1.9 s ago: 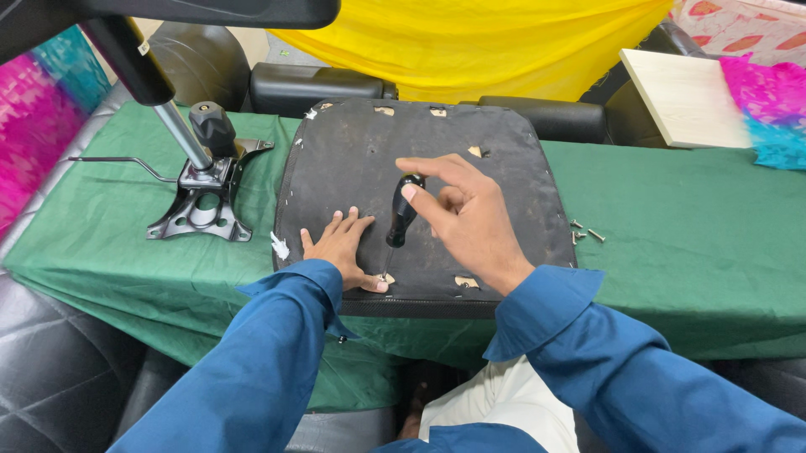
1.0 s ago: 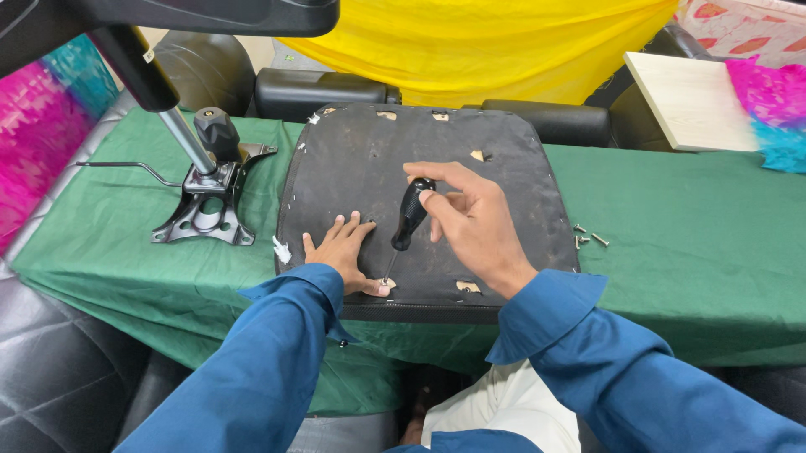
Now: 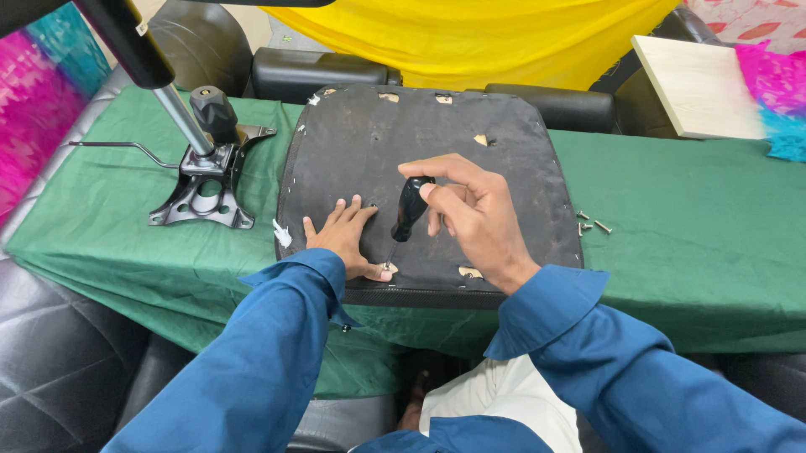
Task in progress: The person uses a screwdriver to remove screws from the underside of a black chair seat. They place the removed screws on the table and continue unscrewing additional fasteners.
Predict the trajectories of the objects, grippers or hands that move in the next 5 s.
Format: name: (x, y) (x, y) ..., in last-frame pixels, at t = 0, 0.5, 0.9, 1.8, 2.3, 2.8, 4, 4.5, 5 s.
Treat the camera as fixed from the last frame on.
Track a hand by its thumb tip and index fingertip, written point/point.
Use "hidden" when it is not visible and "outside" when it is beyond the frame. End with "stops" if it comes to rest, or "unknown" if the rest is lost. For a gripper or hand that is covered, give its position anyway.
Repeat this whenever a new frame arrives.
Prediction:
right hand: (419, 190)/(403, 173) (427, 181)/(410, 166) (425, 188)/(412, 165) (428, 188)/(420, 169) (423, 188)/(417, 173) (419, 189)/(414, 173) (426, 186)/(414, 161) stops

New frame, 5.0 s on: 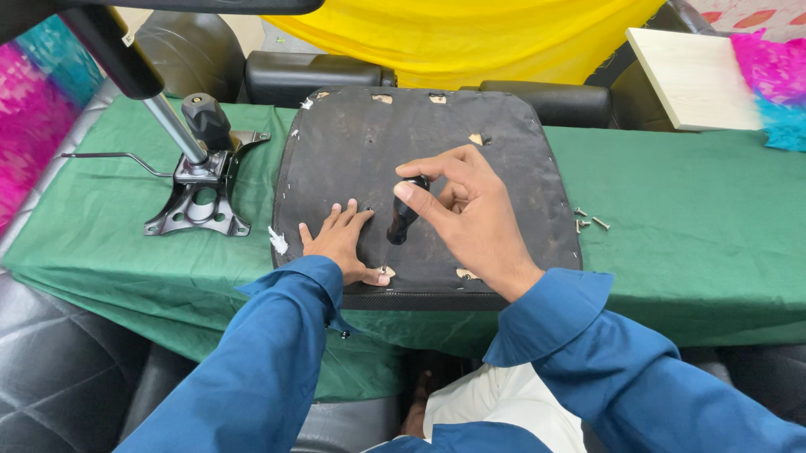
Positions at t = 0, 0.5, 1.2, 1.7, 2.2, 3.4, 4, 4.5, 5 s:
black-handled screwdriver: (402, 223) (402, 222) (405, 220) (408, 218) (408, 219) (406, 219) (411, 216) (442, 199) (640, 172)
right hand: (405, 192)/(402, 171) (408, 195)/(404, 172) (407, 191)/(402, 169) (411, 187)/(410, 167) (412, 190)/(411, 166) (408, 191)/(408, 162) (419, 189)/(417, 150) (464, 155)/(464, 142) (672, 198)/(660, 201)

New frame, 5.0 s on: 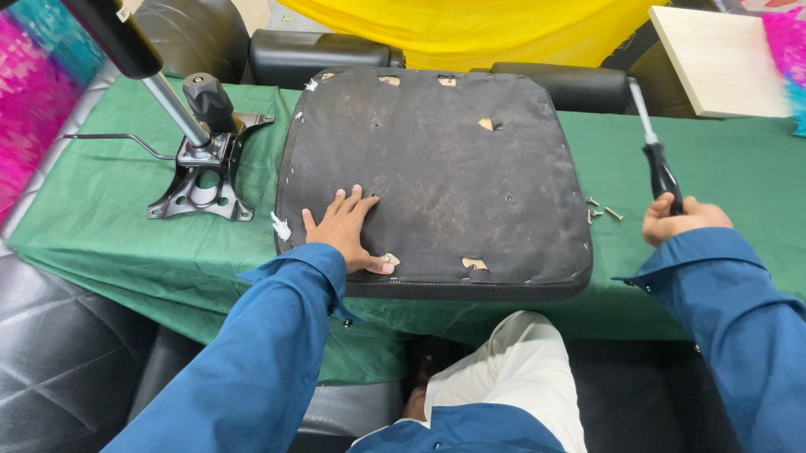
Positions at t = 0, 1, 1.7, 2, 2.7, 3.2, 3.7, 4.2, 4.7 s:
black-handled screwdriver: (656, 159) (649, 227) stops
right hand: (689, 186)/(677, 190) (654, 243)/(642, 251) (386, 257)/(387, 242) (387, 262)/(388, 251) (384, 260)/(380, 254) (385, 262)/(376, 258) (383, 262)/(379, 255) (384, 261)/(386, 257) (385, 261)/(388, 258)

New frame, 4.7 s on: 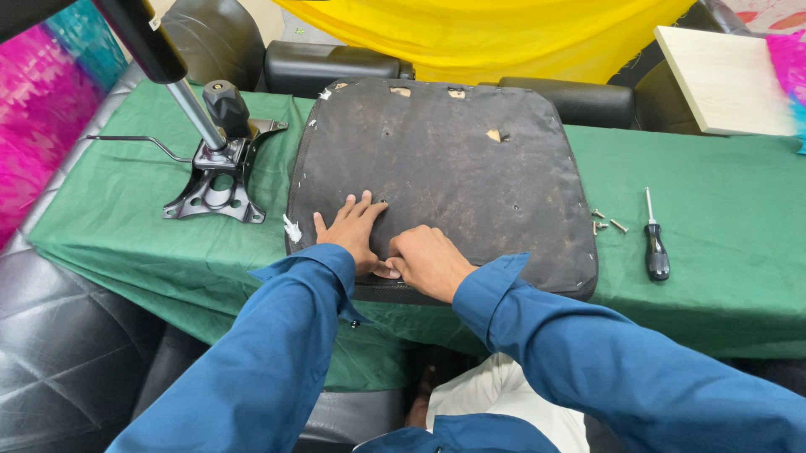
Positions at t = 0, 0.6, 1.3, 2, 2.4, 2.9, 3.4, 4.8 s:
right hand: (394, 265)/(397, 262) (395, 268)/(392, 264) (390, 269)/(394, 266) (394, 270)/(397, 266) (396, 270)/(392, 264) (392, 268)/(398, 261) (389, 267)/(403, 262) (580, 203)/(582, 196)

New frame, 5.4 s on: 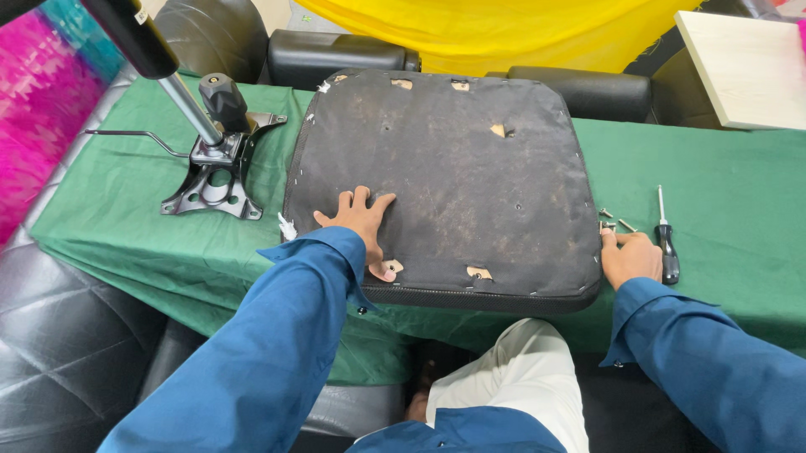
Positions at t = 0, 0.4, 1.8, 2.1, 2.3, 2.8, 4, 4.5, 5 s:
black chair seat: (441, 186) (441, 186) (441, 186) (446, 186) (446, 186) (465, 195) (485, 169) (508, 152) (516, 157)
left hand: (385, 282)/(391, 196) (388, 269)/(386, 197) (361, 199)/(282, 165) (349, 180)/(279, 174) (344, 171)/(285, 183) (330, 163)/(292, 196) (336, 168)/(313, 205) (363, 158)/(341, 200) (346, 128)/(357, 144)
right hand: (604, 232)/(615, 236) (601, 222)/(607, 220) (583, 218)/(602, 209) (585, 216)/(599, 230) (581, 211)/(604, 232) (611, 209)/(614, 215) (650, 191)/(629, 182) (613, 192)/(597, 194) (640, 199)/(614, 191)

